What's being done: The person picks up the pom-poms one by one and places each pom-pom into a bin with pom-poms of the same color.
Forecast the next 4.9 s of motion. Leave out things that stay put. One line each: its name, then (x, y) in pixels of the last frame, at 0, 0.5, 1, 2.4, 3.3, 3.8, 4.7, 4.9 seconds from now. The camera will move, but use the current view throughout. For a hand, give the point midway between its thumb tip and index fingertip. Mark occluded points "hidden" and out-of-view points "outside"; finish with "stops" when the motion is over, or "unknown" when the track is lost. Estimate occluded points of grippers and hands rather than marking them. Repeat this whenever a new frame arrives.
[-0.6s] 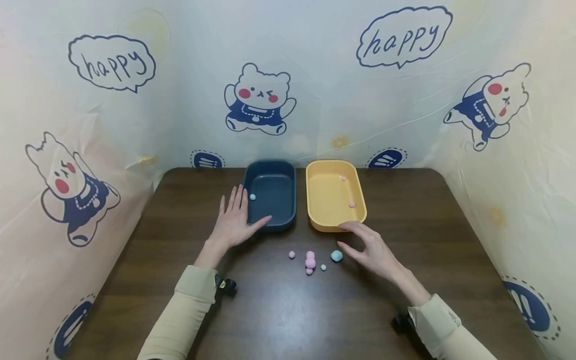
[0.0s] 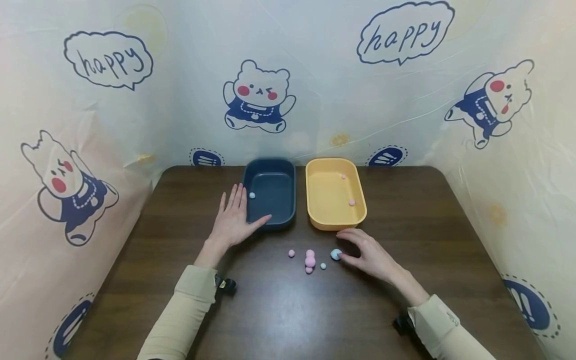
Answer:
large light blue pom-pom: (336, 255) (336, 255) (336, 255) (337, 254) (335, 251) (333, 247) (324, 240) (320, 240)
right hand: (330, 247) (329, 250) (326, 250) (326, 254) (325, 254) (323, 249) (313, 244) (309, 243)

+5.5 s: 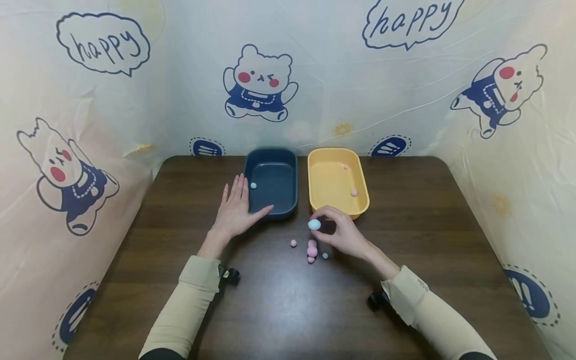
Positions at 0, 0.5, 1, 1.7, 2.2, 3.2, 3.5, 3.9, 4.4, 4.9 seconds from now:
large light blue pom-pom: (314, 224) (306, 216) (301, 207) (294, 196) (289, 189) (279, 183) (278, 181) (278, 180) (278, 178) (274, 200)
right hand: (303, 228) (295, 219) (290, 210) (283, 199) (279, 192) (268, 184) stops

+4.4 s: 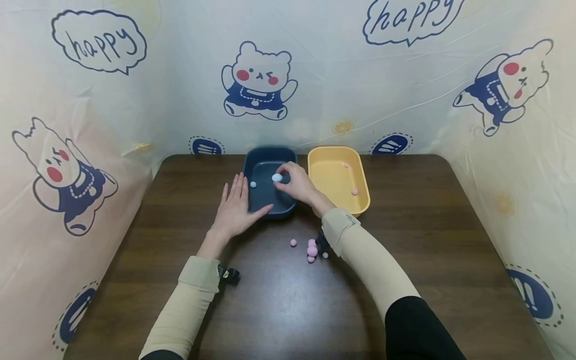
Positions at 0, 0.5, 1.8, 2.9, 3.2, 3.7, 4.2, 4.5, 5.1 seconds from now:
large light blue pom-pom: (277, 177) (273, 199) stops
right hand: (267, 178) (268, 179) (287, 195) (301, 218) (304, 226) (312, 234) (317, 240) (317, 246) (316, 252)

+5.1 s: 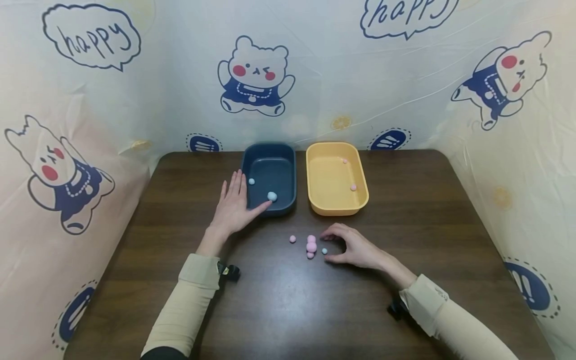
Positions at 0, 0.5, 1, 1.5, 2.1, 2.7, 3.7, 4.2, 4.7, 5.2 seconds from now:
small light blue pom-pom: (325, 251) (325, 251) (325, 251) (325, 251) (325, 251) (326, 251) (326, 246) (325, 242) (325, 235) (319, 223)
right hand: (315, 249) (314, 250) (314, 252) (314, 252) (314, 252) (317, 253) (317, 249) (316, 245) (315, 237) (310, 227)

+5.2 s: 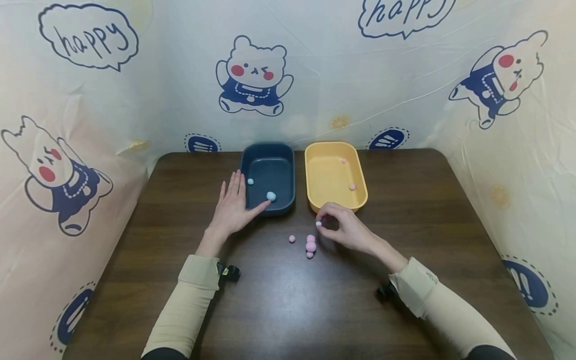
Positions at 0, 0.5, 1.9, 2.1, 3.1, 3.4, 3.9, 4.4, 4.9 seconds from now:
small light blue pom-pom: (319, 223) (310, 214) (285, 186) (283, 186) (276, 174) (273, 175) (271, 177) (288, 196) hidden
right hand: (309, 227) (300, 217) (275, 187) (273, 186) (265, 175) (264, 175) (260, 177) (271, 174) (291, 175)

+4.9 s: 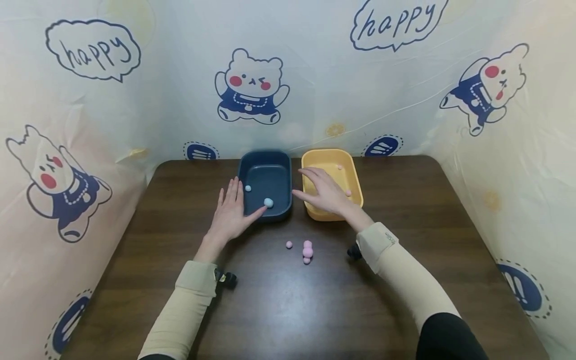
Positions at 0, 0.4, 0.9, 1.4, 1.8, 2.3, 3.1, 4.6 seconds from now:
right hand: (288, 181) (309, 184) (331, 190) (338, 193) stops

